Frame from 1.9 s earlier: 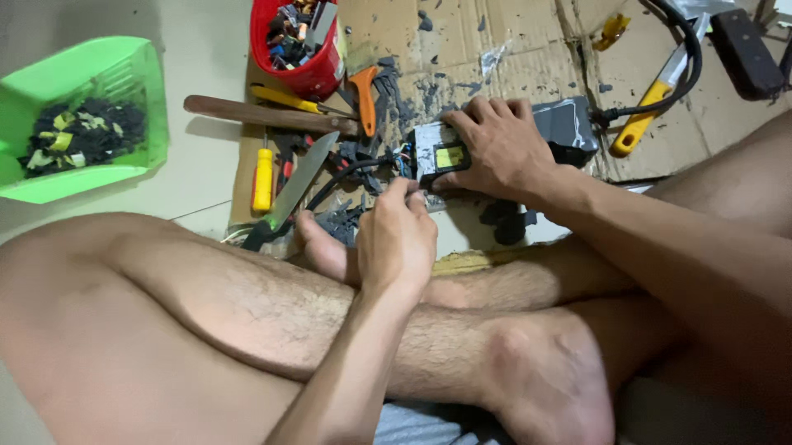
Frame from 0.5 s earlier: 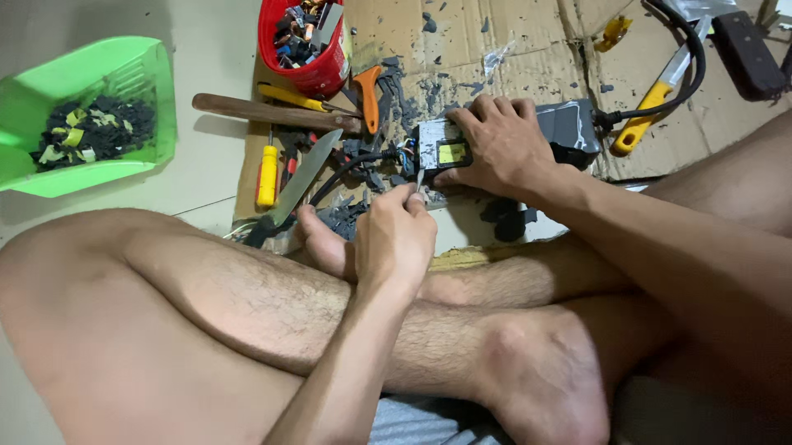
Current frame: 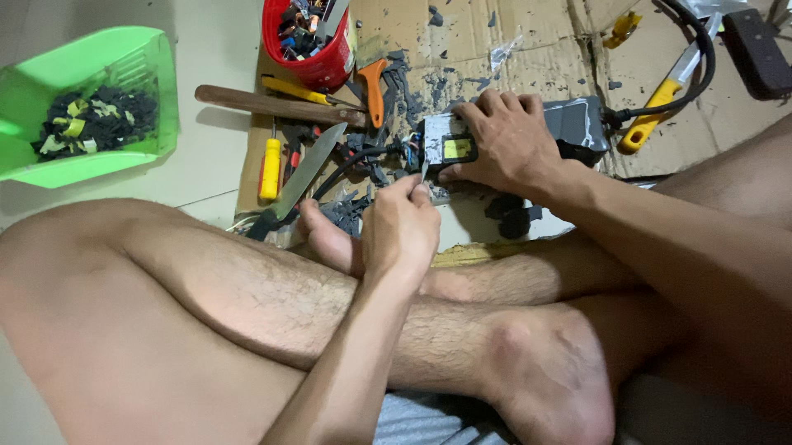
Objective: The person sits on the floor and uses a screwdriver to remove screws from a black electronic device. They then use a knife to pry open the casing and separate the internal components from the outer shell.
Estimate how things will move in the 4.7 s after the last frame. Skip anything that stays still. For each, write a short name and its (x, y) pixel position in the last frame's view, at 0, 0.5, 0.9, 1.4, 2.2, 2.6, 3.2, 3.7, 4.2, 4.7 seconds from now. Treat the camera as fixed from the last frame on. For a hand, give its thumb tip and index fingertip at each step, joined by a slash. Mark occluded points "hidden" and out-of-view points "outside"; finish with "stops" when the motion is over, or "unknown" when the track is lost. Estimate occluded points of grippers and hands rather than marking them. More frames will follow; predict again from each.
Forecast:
black electronic device with cable: (514, 136) (513, 134) (512, 137) (512, 137) (512, 132) (512, 132) (512, 132) (507, 136) (525, 126) (529, 126)
screwdriver with clear amber handle: (418, 188) (403, 181) (408, 183) (405, 178) (400, 169) (416, 165) (393, 182) (369, 200) stops
yellow-handled knife: (669, 84) (669, 84) (669, 84) (677, 77) (687, 67) (650, 70) (392, 100) (393, 113) (382, 167) (384, 180)
left hand: (415, 185)/(417, 177) (404, 177)/(403, 170) (408, 179)/(409, 172) (430, 189)/(418, 162) (408, 178)/(394, 156) (424, 172)/(411, 154) (413, 110)/(409, 117) (408, 111)/(406, 130) (432, 147)/(417, 157) (425, 167)/(411, 176)
right hand: (444, 182)/(457, 112) (419, 168)/(462, 110) (425, 153)/(459, 116) (461, 125)/(478, 104) (638, 110)/(668, 92) (622, 100)/(661, 72) (429, 165)/(424, 167) (491, 182)/(482, 107) (485, 182)/(491, 100) (486, 185)/(495, 102)

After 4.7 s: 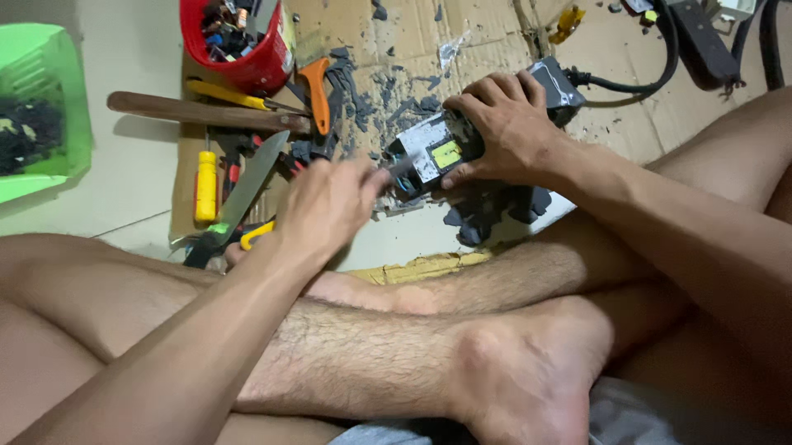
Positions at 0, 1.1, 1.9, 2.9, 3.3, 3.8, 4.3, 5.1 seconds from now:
left hand: (379, 177)/(365, 186) (383, 179)/(369, 194) (384, 177)/(365, 191) (392, 187)/(370, 200) (397, 193)/(372, 197) (386, 176)/(362, 187) (380, 167)/(360, 180) (390, 175)/(366, 189)

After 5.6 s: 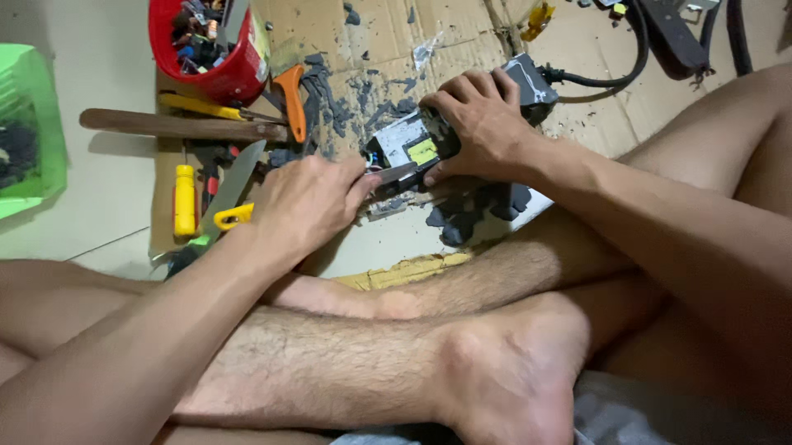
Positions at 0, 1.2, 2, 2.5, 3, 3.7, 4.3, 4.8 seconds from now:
yellow-handled knife: (317, 194) (312, 196) (304, 190) (303, 194) (308, 211) (336, 181) stops
orange-handled paintbrush: (290, 83) (290, 83) (290, 83) (290, 83) (290, 83) (285, 73) (349, 148) (391, 189)
left hand: (376, 180)/(349, 181) (359, 179)/(339, 188) (352, 168)/(335, 178) (355, 171)/(344, 176) (373, 198)/(341, 205) (296, 120)/(277, 116) (313, 165)/(304, 169) (347, 210)/(346, 221)

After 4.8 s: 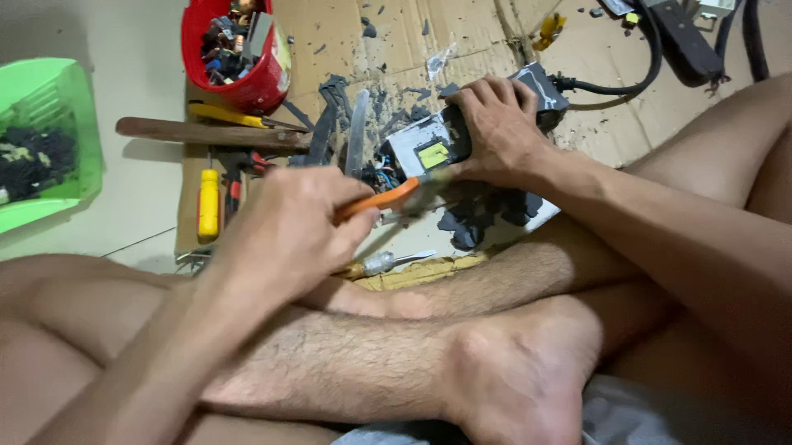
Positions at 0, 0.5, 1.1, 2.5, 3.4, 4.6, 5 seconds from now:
yellow-handled knife: (354, 167) (354, 167) (354, 167) (321, 192) (318, 199) (322, 203) (328, 202)
orange-handled paintbrush: (402, 194) (355, 123) (385, 160) (334, 86) stops
left hand: (360, 213)/(358, 224) (333, 133)/(338, 138) (364, 162)/(365, 172) (357, 157)/(334, 183) (353, 186)/(333, 200) (359, 193)/(335, 201) (375, 182)/(344, 215)

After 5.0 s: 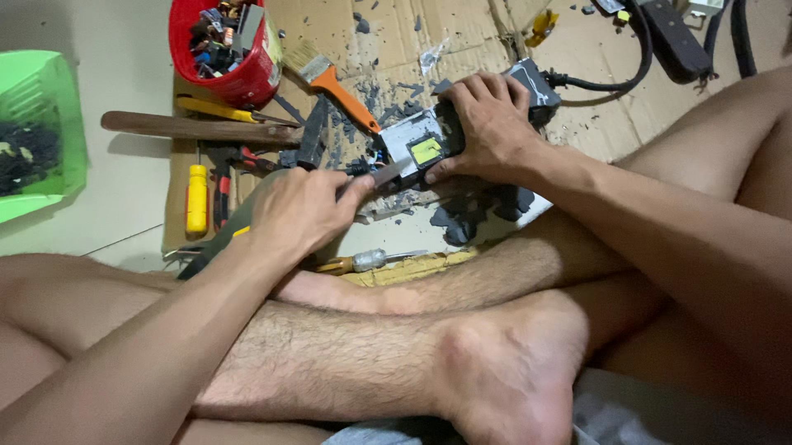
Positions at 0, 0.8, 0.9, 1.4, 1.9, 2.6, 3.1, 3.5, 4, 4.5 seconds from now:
left hand: (370, 178)/(339, 212) (373, 183)/(352, 219) (375, 188)/(349, 220) (371, 179)/(337, 210) (375, 177)/(345, 208) (375, 181)/(345, 210) (349, 166)/(342, 196) (358, 184)/(335, 207) (378, 167)/(363, 202) (372, 172)/(368, 206)

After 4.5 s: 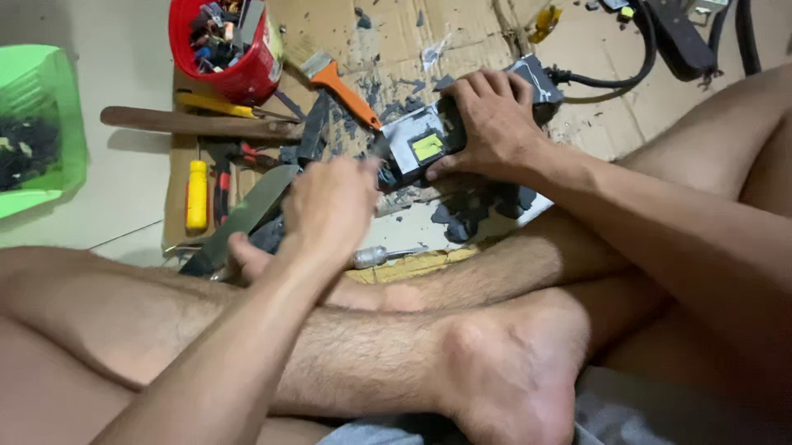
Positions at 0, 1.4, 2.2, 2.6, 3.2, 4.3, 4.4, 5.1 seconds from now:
yellow-handled knife: (334, 198) (356, 175) (367, 186) (376, 182) (369, 191) (365, 175) (355, 170) (357, 167)
left hand: (372, 168)/(368, 203) (392, 147)/(373, 178) (406, 158)/(392, 205) (412, 151)/(394, 198) (408, 159)/(394, 207) (411, 155)/(393, 201) (395, 138)/(376, 184) (397, 137)/(383, 186)

